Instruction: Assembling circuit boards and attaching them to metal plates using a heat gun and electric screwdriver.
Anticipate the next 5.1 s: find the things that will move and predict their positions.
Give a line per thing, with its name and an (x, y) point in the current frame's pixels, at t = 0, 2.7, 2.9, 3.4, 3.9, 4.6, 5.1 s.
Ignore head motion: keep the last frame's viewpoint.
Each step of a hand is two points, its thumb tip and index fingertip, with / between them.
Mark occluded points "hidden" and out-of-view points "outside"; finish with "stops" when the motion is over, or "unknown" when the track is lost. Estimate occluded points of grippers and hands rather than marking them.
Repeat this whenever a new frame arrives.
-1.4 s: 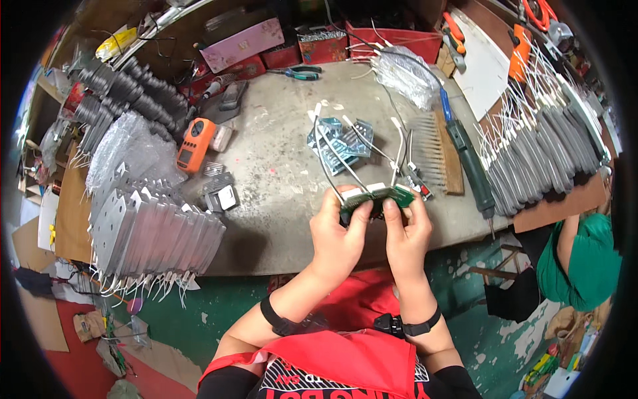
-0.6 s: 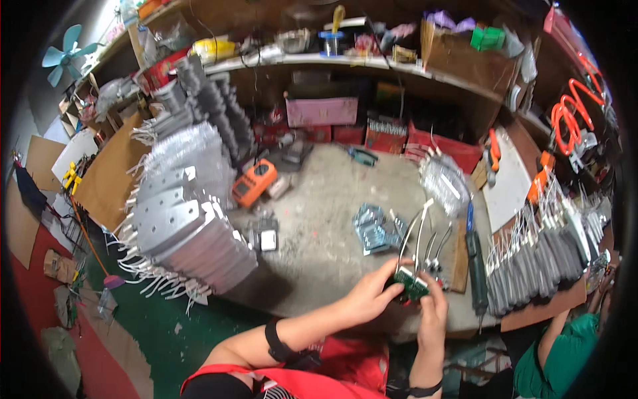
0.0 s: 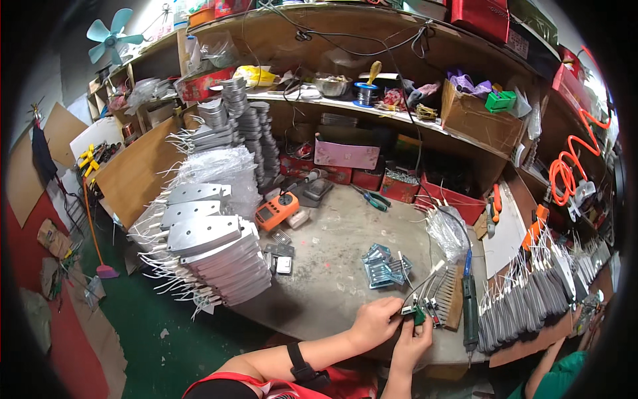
green circuit board with wires: (414, 313) hidden hidden hidden hidden (384, 261) (384, 261)
round gold tin of screws: hidden hidden hidden hidden (308, 145) (312, 138) (362, 161)
round gold tin lid: hidden hidden hidden hidden hidden (326, 133) (381, 157)
left hand: (403, 315)/(402, 305) outside outside (198, 385)/(196, 380) outside (222, 379)/(222, 378) unknown
right hand: (411, 319)/(418, 312) (310, 145)/(319, 144) (308, 133)/(315, 132) (318, 140)/(323, 140) (312, 132)/(316, 133) (310, 135)/(332, 129) (354, 168)/(377, 148)

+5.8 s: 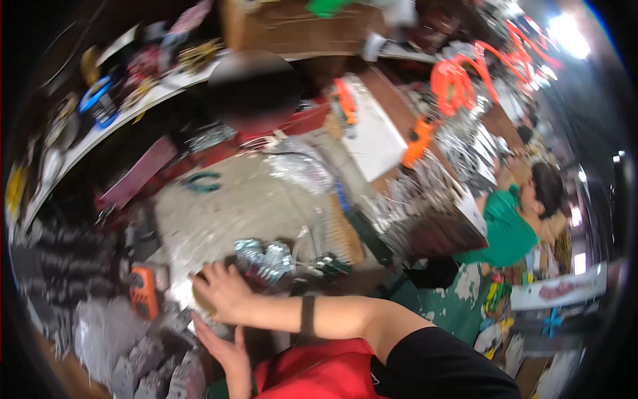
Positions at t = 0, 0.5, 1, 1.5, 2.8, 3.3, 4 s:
round gold tin of screws: (206, 291) (221, 305) (238, 305) (246, 314) (257, 322) (258, 296) (274, 192)
round gold tin lid: (211, 275) (222, 298) (234, 307) (246, 315) (243, 313) (242, 285) (271, 182)
left hand: (237, 328)/(197, 316) (248, 309)/(200, 304) (270, 317)/(216, 305) (269, 319)/(218, 308) (275, 328)/(231, 310) (268, 310)/(223, 291) (232, 324)/(221, 314)
right hand: (217, 314)/(195, 272) (235, 321)/(207, 290) (249, 323)/(230, 292) (252, 328)/(235, 308) (259, 335)/(244, 306) (258, 303)/(249, 266) (266, 203)/(268, 166)

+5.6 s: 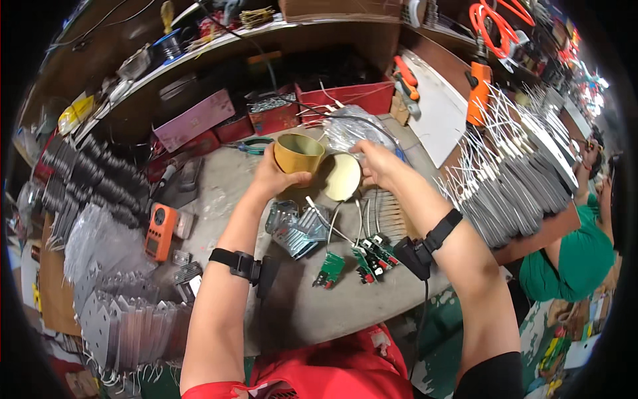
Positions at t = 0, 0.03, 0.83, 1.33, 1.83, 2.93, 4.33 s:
round gold tin of screws: (298, 157) (297, 158) (286, 169) stops
small finned aluminium heat sink: hidden hidden hidden hidden hidden (223, 303) (251, 326)
small finned aluminium heat sink: hidden hidden hidden hidden hidden (268, 321) (291, 312)
small finned aluminium heat sink: hidden hidden hidden hidden (262, 277) (265, 269) (293, 308)
left hand: (311, 175)/(283, 139) (310, 176)/(282, 142) (219, 251)/(194, 238) (218, 254)/(202, 249) (250, 297)/(237, 274) (260, 307)/(259, 299) (253, 336)/(240, 315)
right hand: (351, 144)/(344, 152) (351, 148)/(344, 156) outside unknown

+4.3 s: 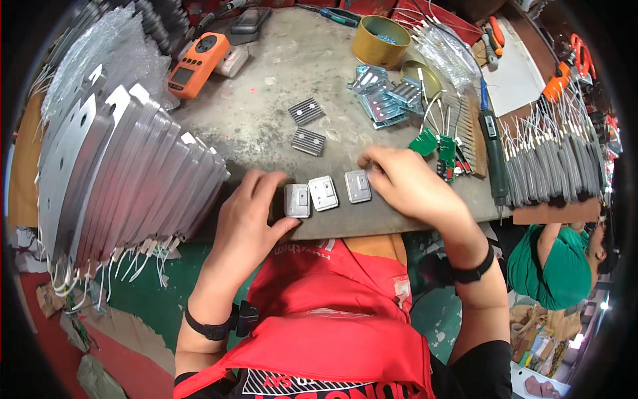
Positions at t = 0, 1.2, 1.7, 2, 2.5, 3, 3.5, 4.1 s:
small finned aluminium heat sink: (297, 200) (338, 187) stops
small finned aluminium heat sink: (358, 186) (382, 184) stops
small finned aluminium heat sink: (308, 142) (305, 182) (307, 182) (310, 179) stops
small finned aluminium heat sink: (305, 111) (305, 111) (307, 115) (315, 111) (302, 176) (268, 190) hidden hidden
left hand: (288, 218)/(284, 183) (291, 181)/(306, 159) (299, 203)/(293, 176) (308, 200)/(287, 189) (292, 200)/(290, 155) (272, 211)/(261, 172) (314, 220)/(313, 153) (328, 221)/(335, 172)
right hand: (370, 175)/(366, 165) (355, 127)/(340, 105) (323, 123)/(310, 105) (323, 97)/(323, 115) (336, 167)/(338, 162) (476, 117)/(473, 111) (375, 48)/(371, 39) (382, 29)/(379, 25)

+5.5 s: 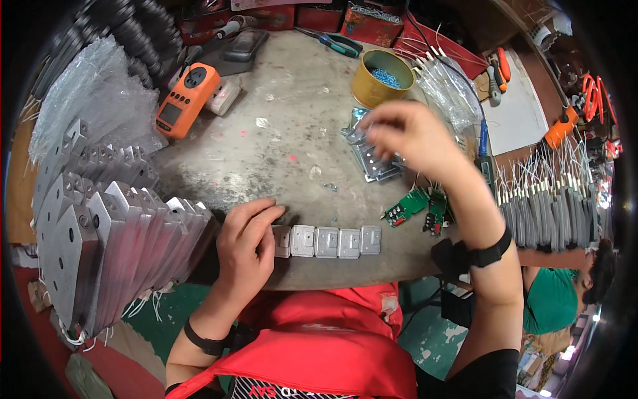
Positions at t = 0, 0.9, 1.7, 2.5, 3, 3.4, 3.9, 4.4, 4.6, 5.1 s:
orange power screwdriver: (560, 129) (560, 129) (562, 118) (508, 237) (492, 243) (497, 256) (527, 271) (521, 261) (523, 259) (523, 250)
small blue screw: hidden hidden hidden hidden hidden hidden (389, 250) (395, 242) (398, 239) (411, 239)
left hand: (265, 226)/(278, 208) (279, 224)/(300, 213) (274, 228)/(293, 215) (311, 201)/(312, 195) (328, 204)/(322, 199) (338, 206)/(337, 201) (384, 245)/(387, 238) (389, 243)/(393, 234) (390, 242)/(398, 229) (399, 244)/(409, 218)
right hand: (371, 131)/(364, 128) (533, 123)/(542, 105) (557, 109)/(564, 125) (507, 256)/(521, 217) (494, 257)/(510, 213) (477, 254)/(484, 221) (534, 274)/(527, 230) (532, 263)/(529, 225) (532, 259)/(529, 226) (535, 248)/(534, 212)

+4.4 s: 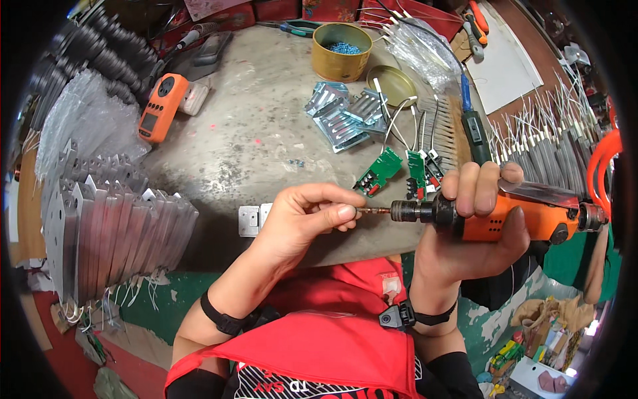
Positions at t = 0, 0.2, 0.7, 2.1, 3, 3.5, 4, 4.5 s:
green circuit board with wires: (378, 173) (378, 173) (378, 173) (370, 221) (364, 210) stops
orange power screwdriver: (510, 214) (511, 211) (509, 202) (494, 220) (467, 203) (461, 194) (458, 191) (454, 187)
left hand: (351, 212)/(357, 202) (351, 210)/(360, 196) (360, 211)/(363, 180) (342, 238)/(349, 225) (350, 233)/(349, 219) (354, 232)/(349, 199) (356, 229)/(349, 200) (357, 224)/(349, 198)
right hand: (528, 217)/(513, 166) (527, 212)/(515, 168) (533, 200)/(522, 154) (484, 208)/(472, 166) (410, 197)/(417, 159) (388, 194)/(394, 151) (376, 191)/(387, 161) (375, 191)/(384, 158)

